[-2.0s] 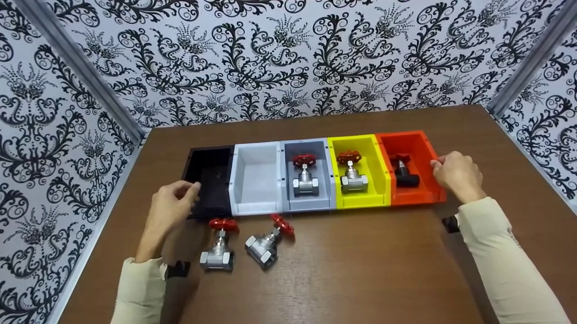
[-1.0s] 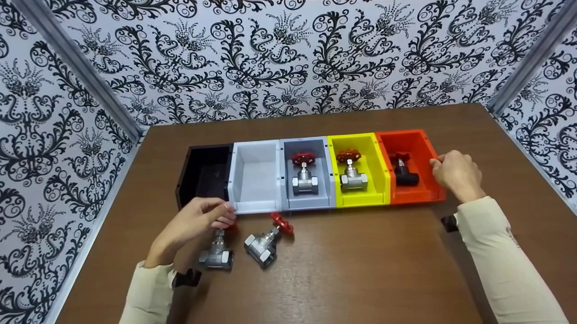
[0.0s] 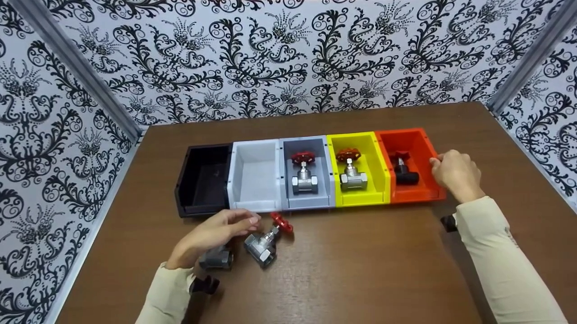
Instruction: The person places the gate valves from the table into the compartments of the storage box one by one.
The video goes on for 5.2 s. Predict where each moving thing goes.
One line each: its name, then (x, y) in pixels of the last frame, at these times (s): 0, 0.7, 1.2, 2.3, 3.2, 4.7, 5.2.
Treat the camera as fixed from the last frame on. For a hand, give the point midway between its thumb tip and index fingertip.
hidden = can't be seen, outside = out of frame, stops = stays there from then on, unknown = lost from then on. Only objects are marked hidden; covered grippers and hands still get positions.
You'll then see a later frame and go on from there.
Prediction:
silver gate valve with red handwheel: (268, 240) (268, 240) (268, 240) (267, 241) (269, 239) (264, 233) (258, 215)
left hand: (260, 224) (270, 227) (275, 229) (274, 228) (276, 234) (272, 227) (264, 208)

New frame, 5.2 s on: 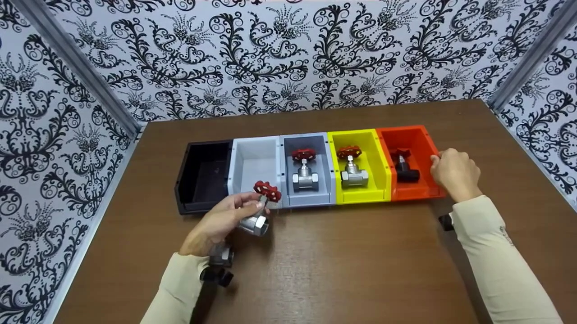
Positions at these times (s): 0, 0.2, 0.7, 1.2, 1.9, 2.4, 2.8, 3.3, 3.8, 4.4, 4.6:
silver gate valve with red handwheel: (259, 212) (259, 206) (261, 194) (260, 183) (262, 177) stops
left hand: (265, 205) (264, 198) (265, 188) (263, 178) (265, 172) stops

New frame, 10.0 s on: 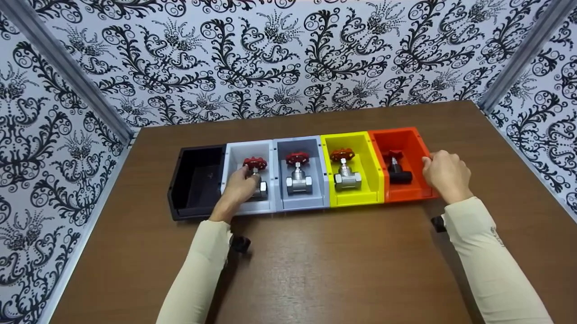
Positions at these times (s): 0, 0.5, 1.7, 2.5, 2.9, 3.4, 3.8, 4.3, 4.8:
left hand: (258, 172) (258, 177) (217, 197) (207, 227) (210, 228) (212, 227) (210, 228) (211, 231) (217, 236)

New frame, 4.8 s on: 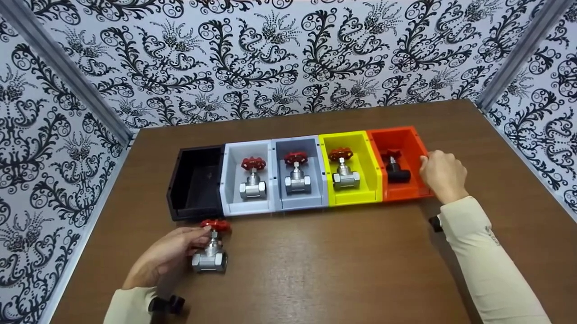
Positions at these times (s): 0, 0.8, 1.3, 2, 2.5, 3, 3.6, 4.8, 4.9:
silver gate valve with red handwheel: (211, 248) (206, 250) (202, 244) (191, 228) (193, 225) (193, 220) (192, 217) (192, 201) (191, 199)
left hand: (216, 236) (212, 236) (210, 230) (203, 218) (203, 215) (200, 212) (195, 209) (199, 199) (199, 198)

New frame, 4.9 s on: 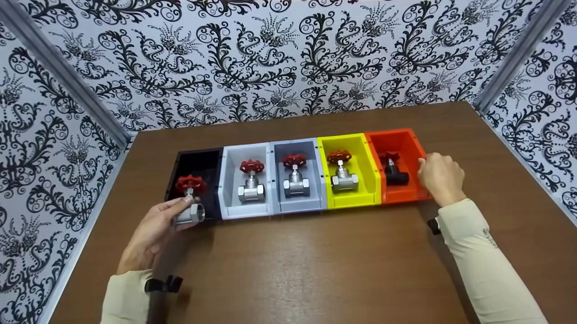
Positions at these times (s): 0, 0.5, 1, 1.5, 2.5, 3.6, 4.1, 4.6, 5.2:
silver gate valve with red handwheel: (189, 202) (193, 198) (193, 191) (197, 187) (201, 180) (204, 183) stops
left hand: (197, 201) (201, 196) (200, 189) (202, 185) (205, 180) stops

